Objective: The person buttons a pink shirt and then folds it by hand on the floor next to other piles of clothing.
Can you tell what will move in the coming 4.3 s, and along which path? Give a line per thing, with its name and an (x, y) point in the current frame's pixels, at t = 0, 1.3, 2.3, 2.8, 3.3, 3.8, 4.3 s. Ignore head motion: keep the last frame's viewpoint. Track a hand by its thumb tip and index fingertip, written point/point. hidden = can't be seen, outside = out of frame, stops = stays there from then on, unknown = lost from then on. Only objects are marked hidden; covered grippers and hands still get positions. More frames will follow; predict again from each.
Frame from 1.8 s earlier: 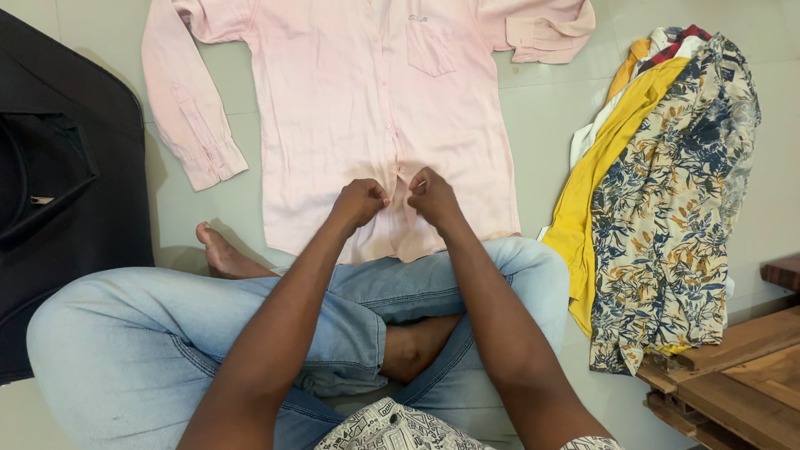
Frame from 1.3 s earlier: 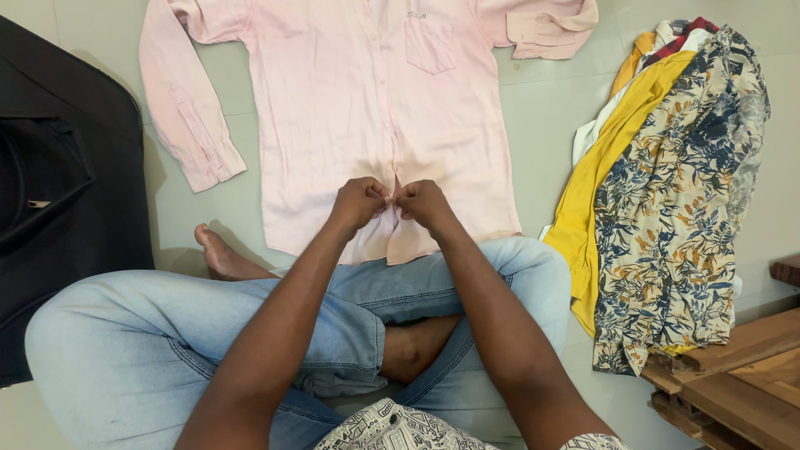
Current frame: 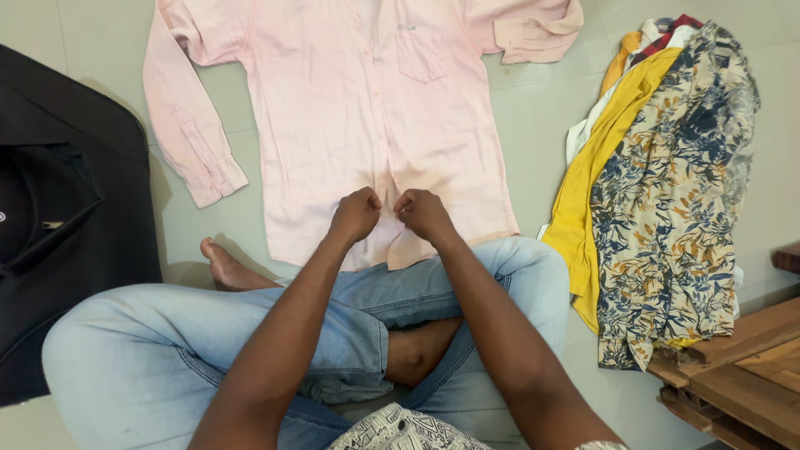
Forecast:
right hand: (400, 214)/(398, 210) (383, 204)/(387, 197) stops

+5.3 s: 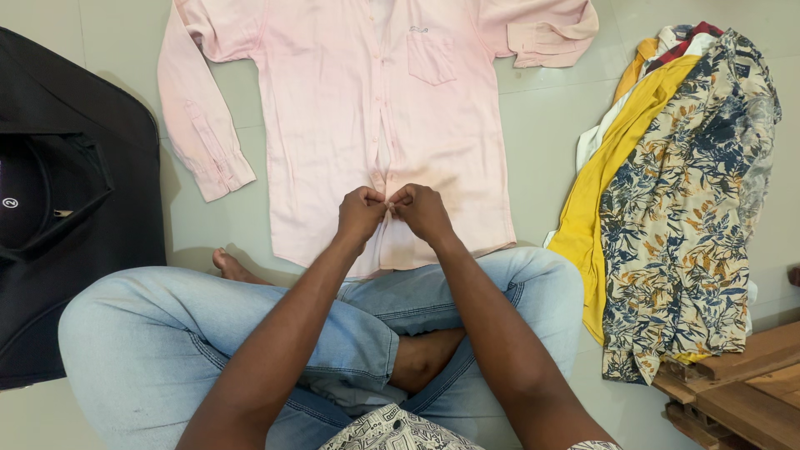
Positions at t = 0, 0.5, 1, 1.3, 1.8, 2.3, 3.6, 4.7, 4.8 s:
left hand: (386, 206)/(383, 203) (378, 214)/(368, 209) (392, 222)/(356, 171) (382, 194)/(377, 181) (376, 194)/(379, 188) (387, 192)/(386, 189) (390, 188)/(388, 185) stops
right hand: (394, 208)/(396, 205) (400, 228)/(410, 224) (404, 215)/(430, 159) (402, 190)/(403, 180) (403, 186)/(408, 181) (398, 187)/(394, 186) stops

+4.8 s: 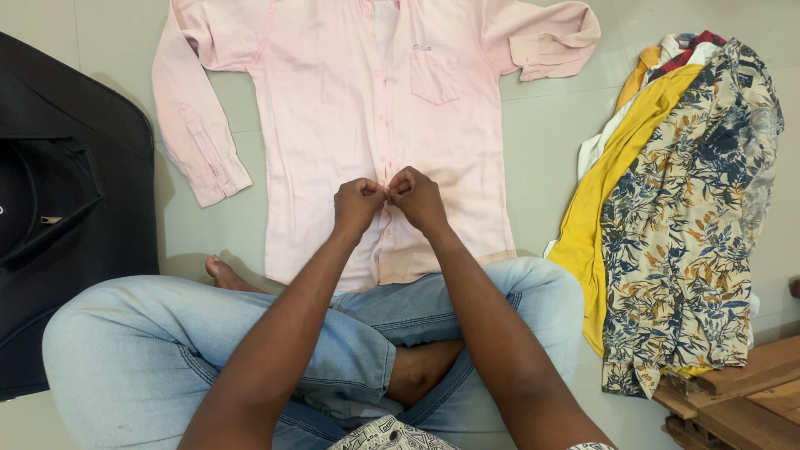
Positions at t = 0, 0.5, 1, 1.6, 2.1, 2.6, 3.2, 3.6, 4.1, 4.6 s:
left hand: (383, 192)/(383, 194) (382, 194)/(380, 194) (382, 196)/(380, 192) (388, 209)/(351, 171) (383, 218)/(359, 185) (377, 183)/(378, 178) (375, 181)/(375, 177) (378, 179)/(375, 176) (386, 176)/(379, 171) (384, 177)/(377, 175)
right hand: (392, 195)/(394, 188) (390, 196)/(390, 191) (390, 199)/(390, 193) (404, 206)/(427, 164) (405, 203)/(421, 179) (385, 192)/(396, 174) (403, 174)/(397, 168) (400, 177)/(395, 174) (391, 171)/(387, 178) (399, 176)/(400, 174)

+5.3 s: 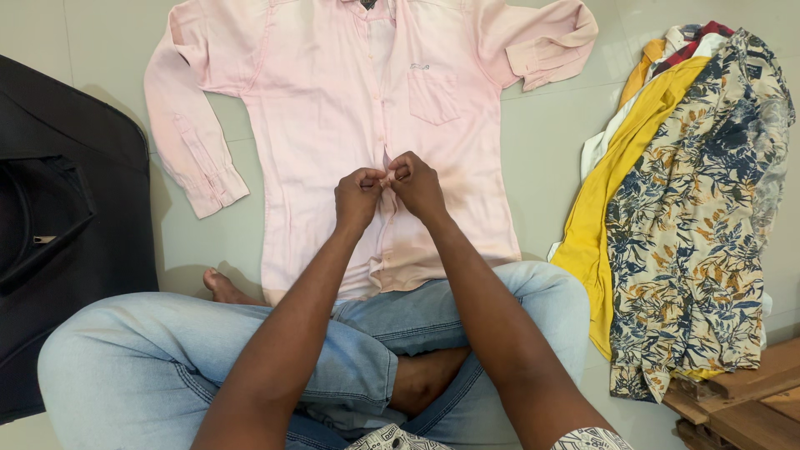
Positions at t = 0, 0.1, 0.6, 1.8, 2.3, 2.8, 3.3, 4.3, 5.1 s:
left hand: (384, 181)/(382, 176) (384, 181)/(382, 177) (381, 181)/(381, 178) (381, 181)/(379, 179) (380, 178)/(378, 181) (377, 179)/(373, 180) (377, 180)/(373, 177) (388, 224)/(337, 171) (409, 229)/(365, 171)
right hand: (389, 180)/(394, 169) (389, 179)/(394, 169) (389, 177)/(393, 171) (390, 178)/(390, 169) (385, 182)/(389, 173) (385, 186)/(383, 179) (378, 210)/(395, 195) (405, 208)/(444, 156) (395, 187)/(421, 147)

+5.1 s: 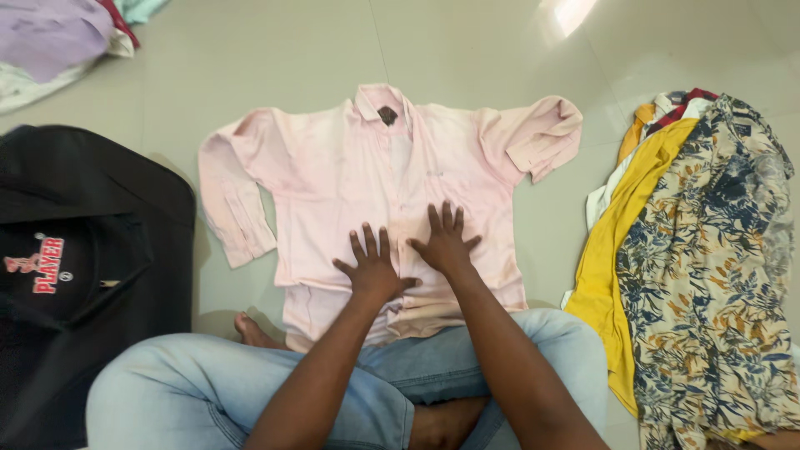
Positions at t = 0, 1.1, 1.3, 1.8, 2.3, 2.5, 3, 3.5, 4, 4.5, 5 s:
left hand: (420, 283)/(380, 228) (391, 244)/(390, 241) (393, 245)/(390, 241) (393, 248)/(390, 242) (389, 243)/(388, 241) (393, 241)/(392, 238) (395, 236)/(384, 228) (391, 238)/(393, 230) (396, 235)/(394, 231) stops
right hand: (408, 242)/(433, 205) (406, 241)/(410, 236) (416, 233)/(418, 230) (411, 244)/(416, 237) (414, 237)/(405, 234) (404, 238)/(399, 238) (400, 234)/(396, 236) (406, 233)/(406, 227) stops

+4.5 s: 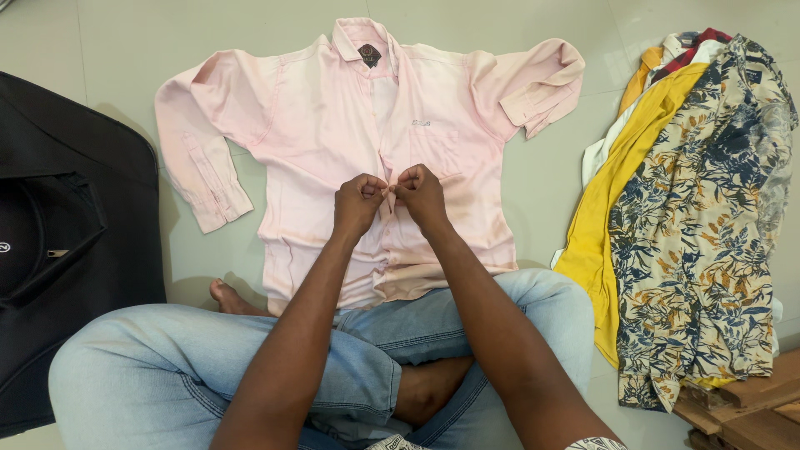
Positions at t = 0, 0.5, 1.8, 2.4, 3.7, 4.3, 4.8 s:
left hand: (386, 190)/(383, 188) (386, 189)/(382, 188) (386, 188)/(383, 192) (385, 188)/(382, 187) (383, 186)/(384, 185) (378, 189)/(378, 187) (382, 208)/(379, 209)
right hand: (392, 186)/(401, 181) (391, 187)/(400, 183) (391, 193)/(396, 182) (390, 193)/(391, 187) (392, 189)/(395, 185) (388, 203)/(396, 196) (389, 224)/(399, 217)

